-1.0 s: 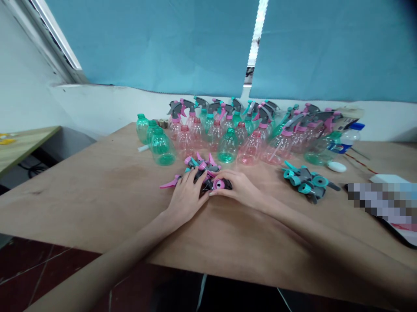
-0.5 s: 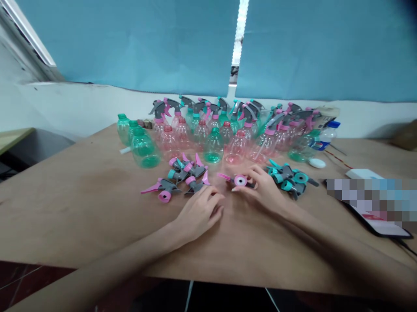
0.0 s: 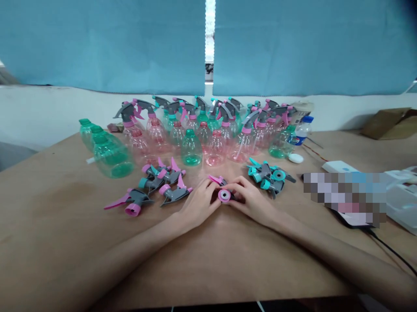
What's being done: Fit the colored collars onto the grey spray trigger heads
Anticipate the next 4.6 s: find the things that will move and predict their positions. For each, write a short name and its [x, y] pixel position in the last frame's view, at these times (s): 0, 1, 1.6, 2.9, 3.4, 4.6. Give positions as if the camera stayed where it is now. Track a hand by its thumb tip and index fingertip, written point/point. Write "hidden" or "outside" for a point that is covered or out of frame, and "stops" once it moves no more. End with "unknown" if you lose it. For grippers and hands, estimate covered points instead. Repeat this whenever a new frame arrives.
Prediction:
left hand: [222, 197]/[224, 192] [227, 205]/[234, 197] [227, 203]/[233, 195] [227, 197]/[231, 194] [228, 197]/[232, 196] [232, 205]/[224, 203]
right hand: [227, 202]/[221, 192] [230, 204]/[231, 196] [230, 203]/[227, 195] stops

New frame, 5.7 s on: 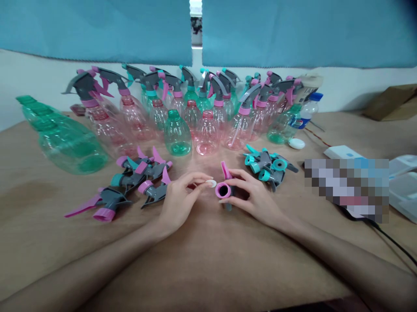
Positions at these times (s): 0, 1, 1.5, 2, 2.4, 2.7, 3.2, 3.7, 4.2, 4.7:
grey spray head with pink collar: [224, 189] [224, 191] [225, 192] [225, 193] [226, 193] [226, 193] [225, 193] [224, 195] [225, 195] [237, 178]
white gasket ring: [211, 184] [222, 194] [226, 195] [227, 197] [227, 196] [227, 197] hidden hidden hidden [235, 184]
left hand: [211, 183]/[211, 182] [219, 203]/[222, 200] [222, 208]/[228, 201] [223, 206]/[230, 202] [223, 206]/[230, 201] [226, 209]/[230, 202] [227, 216]/[230, 212] [226, 210]/[230, 202] [225, 208]/[227, 205] [210, 205]/[213, 206]
right hand: [223, 200]/[219, 188] [224, 202]/[219, 190] [225, 201]/[219, 190] [226, 203]/[220, 191] [226, 203]/[220, 190] [226, 203]/[220, 192] [224, 208]/[219, 196] [225, 204]/[219, 193] [224, 210]/[219, 197] [236, 194]/[232, 181]

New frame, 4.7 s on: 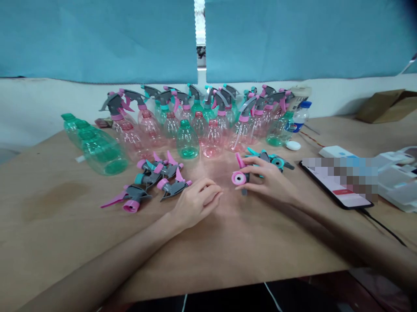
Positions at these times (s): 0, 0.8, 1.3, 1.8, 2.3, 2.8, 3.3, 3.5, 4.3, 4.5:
grey spray head with pink collar: [240, 177] [271, 164] [283, 181] [286, 176] [290, 181] [294, 185] stops
grey spray head with pink collar: [173, 186] [173, 186] [173, 186] [173, 186] [173, 186] [173, 186] [173, 186] [173, 186] [187, 200] [187, 172]
white gasket ring: hidden hidden hidden hidden hidden hidden hidden hidden [163, 179] [162, 164]
grey spray head with teal collar: [268, 173] [268, 173] [268, 173] [272, 173] [265, 177] [267, 179] stops
left hand: [219, 194]/[222, 195] [195, 188]/[197, 187] [261, 189]/[262, 173] [271, 180]/[275, 166] [269, 184]/[271, 174] [207, 191]/[213, 189] [154, 183]/[148, 169] [154, 186]/[152, 173] [152, 192]/[151, 183] [152, 190]/[150, 179]
right hand: [240, 187]/[236, 176] [265, 173]/[261, 152] [275, 197]/[272, 164] [275, 180]/[281, 153] [270, 177]/[266, 157] [239, 184]/[235, 175] [163, 181]/[164, 170] [152, 187]/[155, 168] [158, 187]/[162, 177] [157, 175]/[164, 165]

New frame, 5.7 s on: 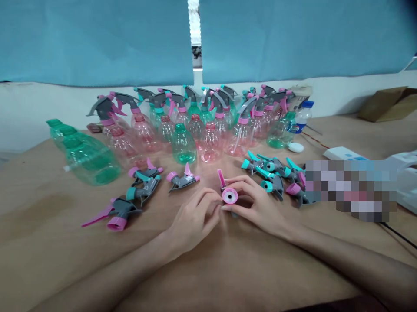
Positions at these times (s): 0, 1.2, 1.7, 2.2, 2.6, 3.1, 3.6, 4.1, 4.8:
right hand: [226, 206]/[225, 195] [230, 206]/[222, 193] [226, 205]/[218, 191] [227, 204]/[219, 192] stops

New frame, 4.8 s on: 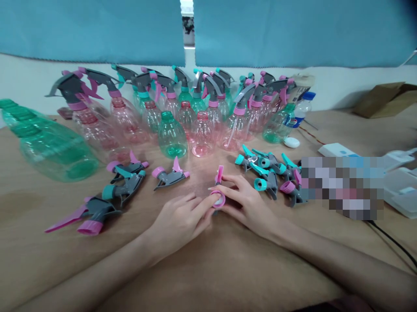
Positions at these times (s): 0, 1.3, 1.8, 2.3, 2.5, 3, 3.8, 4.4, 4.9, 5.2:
grey spray head with pink collar: [218, 197] [211, 202] [212, 201] [213, 197] [214, 197] stops
white gasket ring: [218, 200] [211, 207] [211, 204] [212, 201] [213, 201] [217, 199] [215, 201] stops
left hand: [209, 208]/[217, 198] [209, 216]/[211, 209] [208, 214]/[205, 215] [210, 209]/[212, 199] [211, 209]/[215, 200] [210, 211]/[217, 197] [207, 203]/[211, 200] [207, 207]/[206, 208] [206, 203]/[204, 204] [206, 203]/[211, 199]
right hand: [219, 204]/[211, 191] [214, 211]/[207, 198] [213, 212]/[206, 198] [217, 206]/[210, 193] [218, 205]/[210, 192] [219, 205]/[211, 192] [216, 209]/[208, 194] [215, 211]/[205, 197] [215, 208]/[208, 195] [217, 207]/[210, 192]

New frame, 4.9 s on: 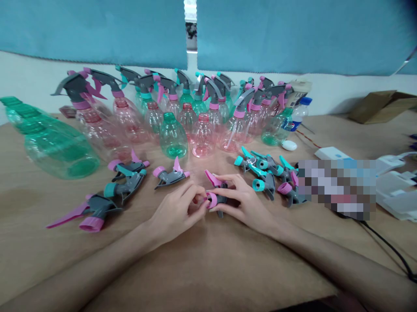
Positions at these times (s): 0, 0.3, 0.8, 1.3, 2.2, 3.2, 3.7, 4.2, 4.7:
grey spray head with pink collar: [215, 197] [216, 196] [219, 194] [219, 195] [217, 199] [220, 190] [220, 189] [217, 196] [214, 203]
white gasket ring: [213, 199] [212, 198] [218, 197] [218, 197] hidden hidden [195, 185] [208, 199] [213, 204]
left hand: [205, 202]/[204, 203] [206, 202]/[211, 198] [207, 202]/[218, 196] [209, 201]/[220, 197] [214, 203]/[214, 208] [200, 187]/[205, 186] [199, 183]/[202, 179] [211, 194]/[201, 196] [209, 197]/[206, 202]
right hand: [214, 207]/[207, 195] [216, 206]/[210, 191] [217, 204]/[211, 189] [216, 204]/[212, 191] [212, 213]/[210, 200] [216, 202]/[215, 189] [217, 200]/[215, 189] [213, 210]/[211, 194] [210, 217]/[208, 200]

